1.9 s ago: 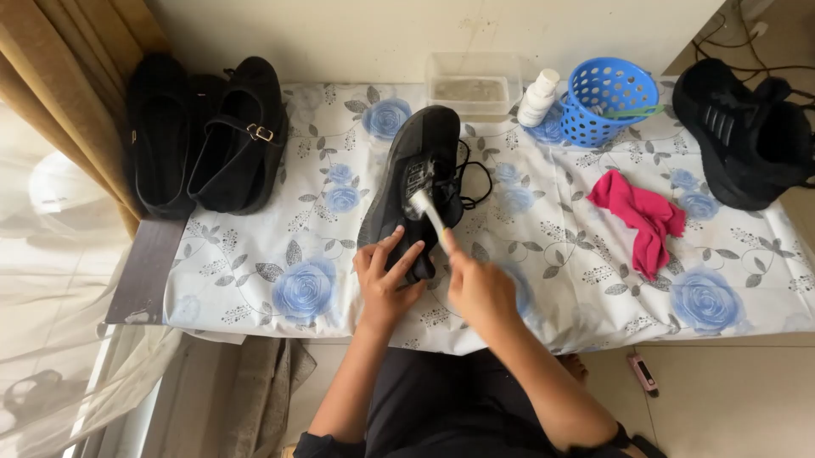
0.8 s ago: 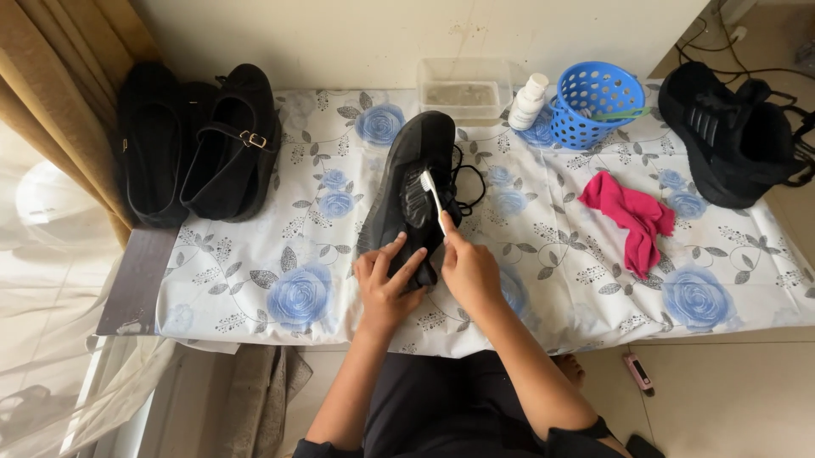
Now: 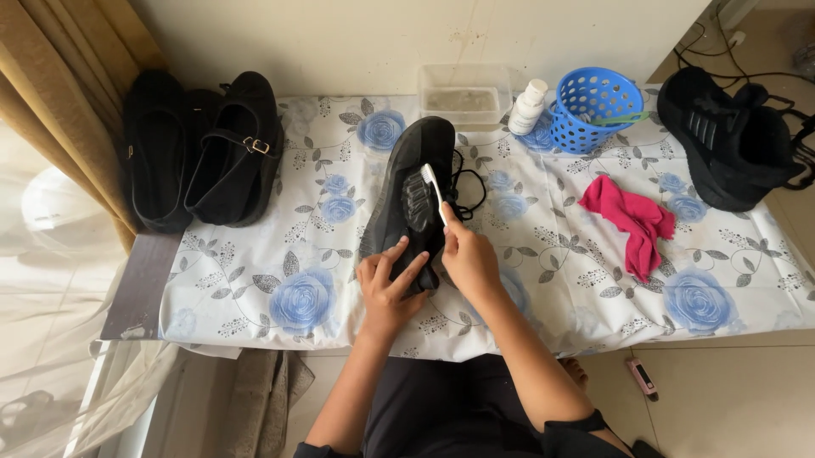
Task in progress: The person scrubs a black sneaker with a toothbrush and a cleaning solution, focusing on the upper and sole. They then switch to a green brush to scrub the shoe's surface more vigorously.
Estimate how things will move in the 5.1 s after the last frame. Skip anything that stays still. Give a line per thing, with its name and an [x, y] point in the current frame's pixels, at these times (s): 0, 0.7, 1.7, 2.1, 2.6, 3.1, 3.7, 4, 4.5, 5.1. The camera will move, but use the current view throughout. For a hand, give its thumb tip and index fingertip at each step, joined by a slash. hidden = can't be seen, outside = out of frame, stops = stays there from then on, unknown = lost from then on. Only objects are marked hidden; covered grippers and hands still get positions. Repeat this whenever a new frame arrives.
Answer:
white and yellow toothbrush: [442, 204] [432, 213] [442, 224] [436, 246] [452, 227] [452, 232] [439, 227] [439, 222] stops
right hand: [448, 233]/[442, 208] [444, 245]/[430, 230] [454, 258]/[443, 231] [455, 281]/[441, 253] [465, 261]/[457, 232] [465, 263]/[459, 238] [458, 269]/[445, 237] [455, 260]/[446, 231] [450, 249]/[441, 219] [451, 250]/[441, 225]

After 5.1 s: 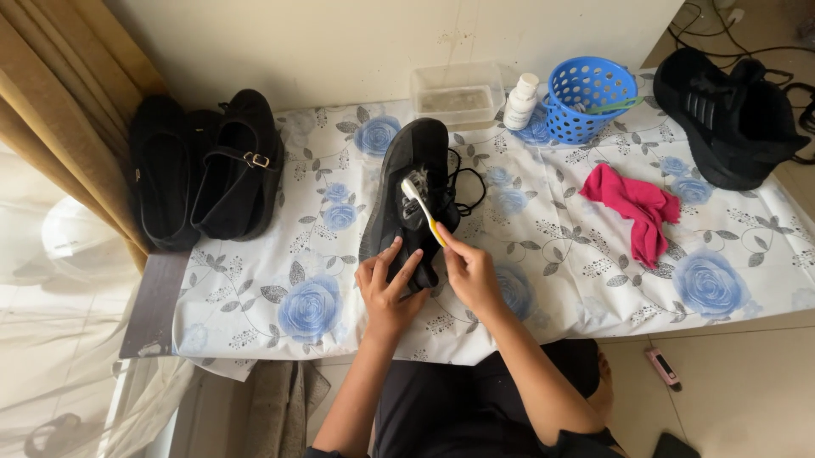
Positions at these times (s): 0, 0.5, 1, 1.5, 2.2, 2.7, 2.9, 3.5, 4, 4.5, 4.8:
white and yellow toothbrush: [430, 220] [443, 217] [450, 237] [429, 240] [433, 227] [428, 214] [442, 218] [435, 235] [420, 236] [446, 205] [459, 231]
right hand: [449, 250]/[438, 226] [457, 246]/[448, 221] [469, 270]/[455, 244] [444, 273]/[435, 244] [448, 259]/[438, 230] [443, 243]/[432, 216] [456, 248]/[446, 221] [447, 274]/[438, 239] [438, 275]/[422, 241] [458, 237]/[447, 208] [478, 279]/[465, 246]

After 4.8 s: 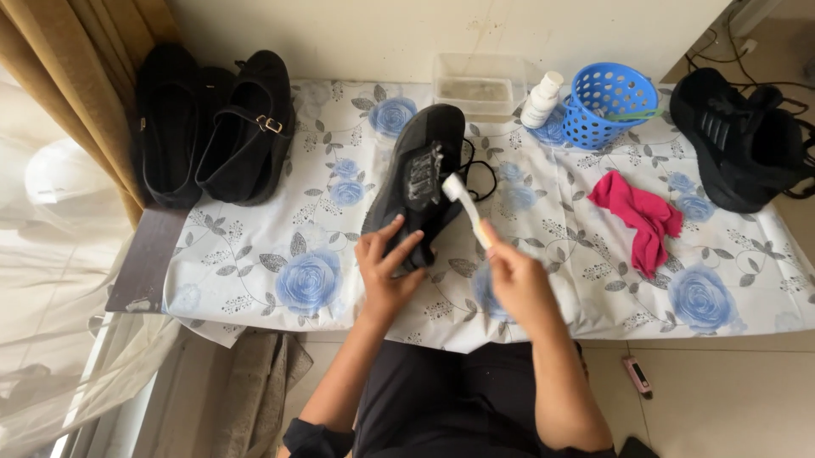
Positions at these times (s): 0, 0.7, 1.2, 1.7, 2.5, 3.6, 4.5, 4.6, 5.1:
black lace-up sneaker: [418, 186] [411, 216] [413, 209] [412, 211] [424, 200] [427, 208] stops
white and yellow toothbrush: [475, 219] [481, 192] [508, 132] [502, 94] [485, 279] [452, 314] [458, 281] [456, 314] [458, 289]
left hand: [423, 260]/[420, 234] [391, 260]/[368, 234] [396, 242]/[375, 220] [379, 223]/[380, 213] [396, 248]/[392, 256] [402, 255]/[395, 267] stops
right hand: [489, 268]/[479, 235] [499, 224]/[484, 223] [517, 161]/[514, 136] [507, 103]/[509, 101] [494, 313]/[498, 288] [462, 353]/[460, 324] [459, 317]/[463, 287] [463, 351]/[464, 323] [460, 325]/[466, 297]

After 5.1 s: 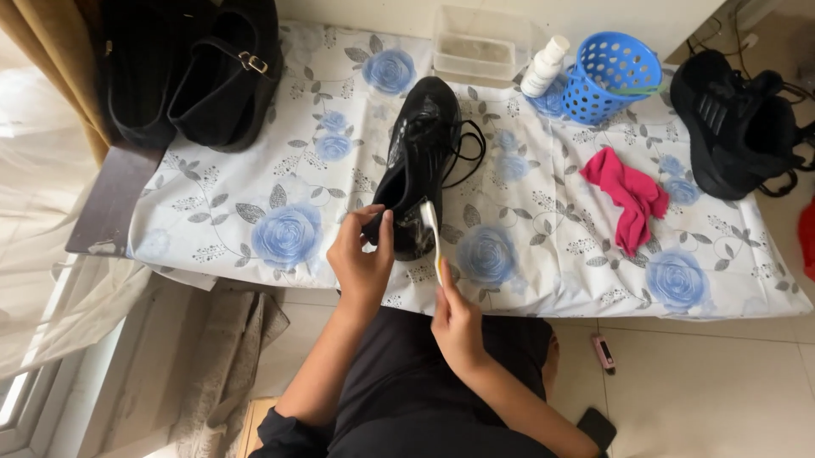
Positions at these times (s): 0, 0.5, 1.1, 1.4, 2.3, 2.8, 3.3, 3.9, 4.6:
black lace-up sneaker: [416, 167] [421, 168] [420, 167] [422, 170] [438, 169] [440, 170] [441, 169] [436, 168] [440, 174]
white and yellow toothbrush: [438, 256] [441, 254] [454, 249] [446, 261] [476, 263] [476, 269] [477, 252] [459, 247] [447, 281]
left hand: [386, 215]/[377, 226] [394, 214]/[384, 226] [391, 220]/[381, 226] [403, 222]/[394, 225] [431, 226]/[421, 225] [429, 226]/[420, 226] [423, 221]/[414, 223] [399, 219]/[393, 221] [418, 219]/[408, 224]
right hand: [437, 293]/[446, 264] [443, 290]/[446, 260] [458, 286]/[462, 257] [457, 298]/[457, 269] [497, 300]/[482, 277] [495, 304]/[486, 274] [492, 282]/[484, 257] [468, 280]/[463, 256] [466, 303]/[459, 289]

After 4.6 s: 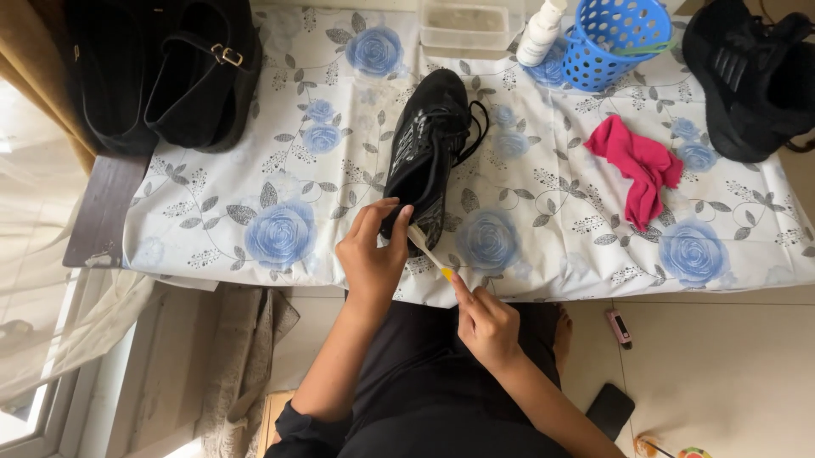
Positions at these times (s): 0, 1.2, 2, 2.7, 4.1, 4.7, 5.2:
black lace-up sneaker: [424, 158] [426, 153] [431, 148] [455, 163] [462, 155] [459, 152] [456, 151]
white and yellow toothbrush: [443, 268] [460, 259] [522, 252] [464, 252] [500, 30] [445, 225] [467, 208]
left hand: [405, 208]/[395, 214] [424, 214]/[413, 219] [452, 236]/[445, 250] [458, 261]/[383, 195] [416, 239]/[388, 149] stops
right hand: [466, 290]/[456, 276] [458, 294]/[466, 262] [518, 287]/[526, 256] [489, 281]/[473, 261] [514, 46]/[508, 52] [463, 250]/[455, 230] [489, 237]/[476, 213]

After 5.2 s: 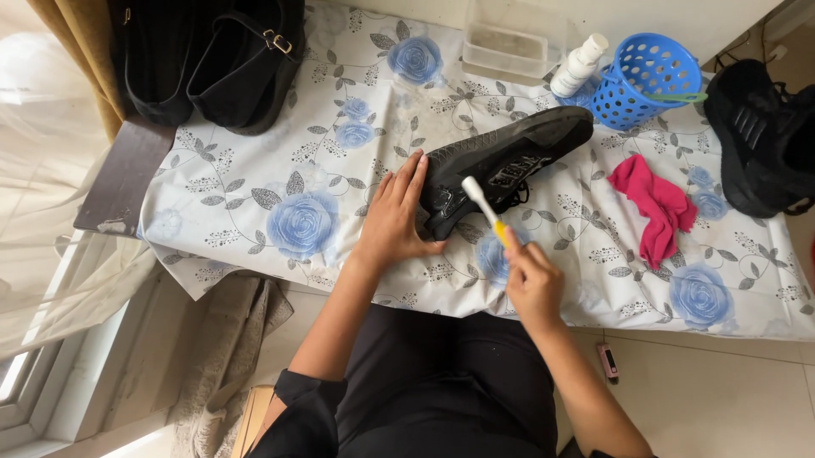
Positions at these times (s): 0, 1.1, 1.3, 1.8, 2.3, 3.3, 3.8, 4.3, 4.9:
white and yellow toothbrush: [497, 224] [495, 234] [490, 237] [472, 251] [482, 237] [465, 226] [467, 226] [463, 230] [472, 223]
right hand: [514, 254]/[505, 230] [508, 261]/[497, 240] [494, 271]/[495, 245] [469, 296]/[480, 261] [479, 280]/[485, 245] [487, 276]/[470, 233] [482, 270]/[468, 232] [481, 276]/[466, 234] [485, 268]/[477, 228]

